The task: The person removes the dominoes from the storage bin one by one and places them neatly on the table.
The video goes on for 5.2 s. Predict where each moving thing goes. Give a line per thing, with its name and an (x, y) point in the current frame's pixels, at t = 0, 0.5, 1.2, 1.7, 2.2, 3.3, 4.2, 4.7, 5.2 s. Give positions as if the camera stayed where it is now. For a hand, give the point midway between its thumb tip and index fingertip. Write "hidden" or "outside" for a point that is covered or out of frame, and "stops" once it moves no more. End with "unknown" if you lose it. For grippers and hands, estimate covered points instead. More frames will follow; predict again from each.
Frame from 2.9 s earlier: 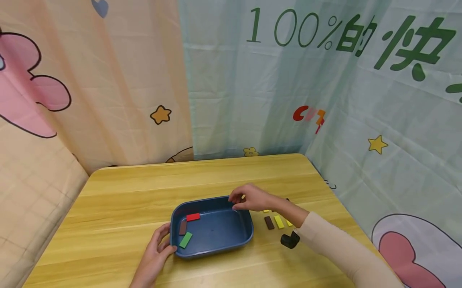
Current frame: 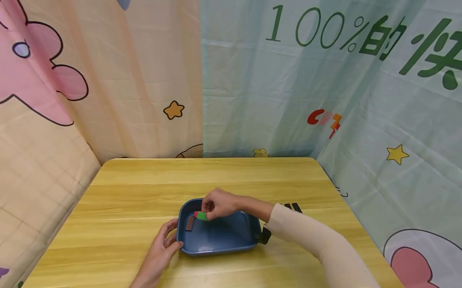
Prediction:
green domino: (202, 216) (217, 210) (244, 210) (264, 225) (283, 239) (283, 246) stops
right hand: (203, 218) (218, 212) (244, 212) (264, 227) (283, 241) (283, 250) (269, 229) (248, 216) (226, 210)

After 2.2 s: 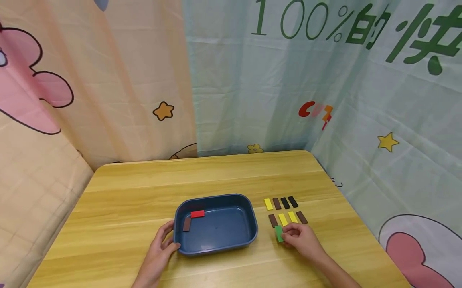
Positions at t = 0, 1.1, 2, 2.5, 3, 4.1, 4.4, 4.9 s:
right hand: (280, 236) (281, 244) (266, 225) (244, 213) (221, 208) (194, 222) (195, 223) (200, 218)

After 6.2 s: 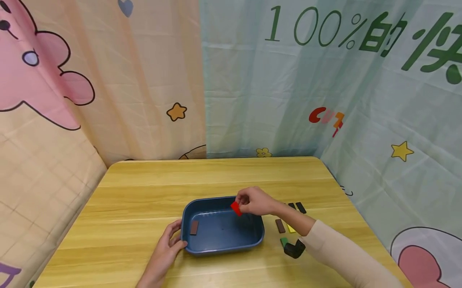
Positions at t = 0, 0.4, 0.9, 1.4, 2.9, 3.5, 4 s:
red domino: (236, 208) (246, 206) (273, 208) (294, 234) (296, 243) stops
right hand: (237, 209) (247, 206) (274, 210) (294, 235) (271, 214) (223, 208) (197, 220)

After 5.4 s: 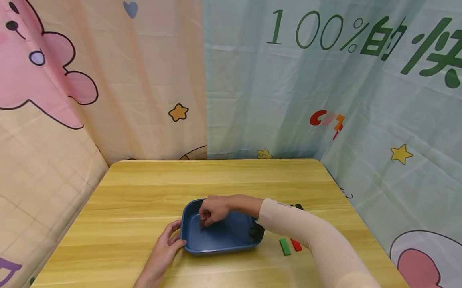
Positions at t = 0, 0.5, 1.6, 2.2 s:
brown domino: (203, 222) (219, 213) (266, 208) (299, 226)
right hand: (203, 225) (217, 217) (264, 209) (297, 228)

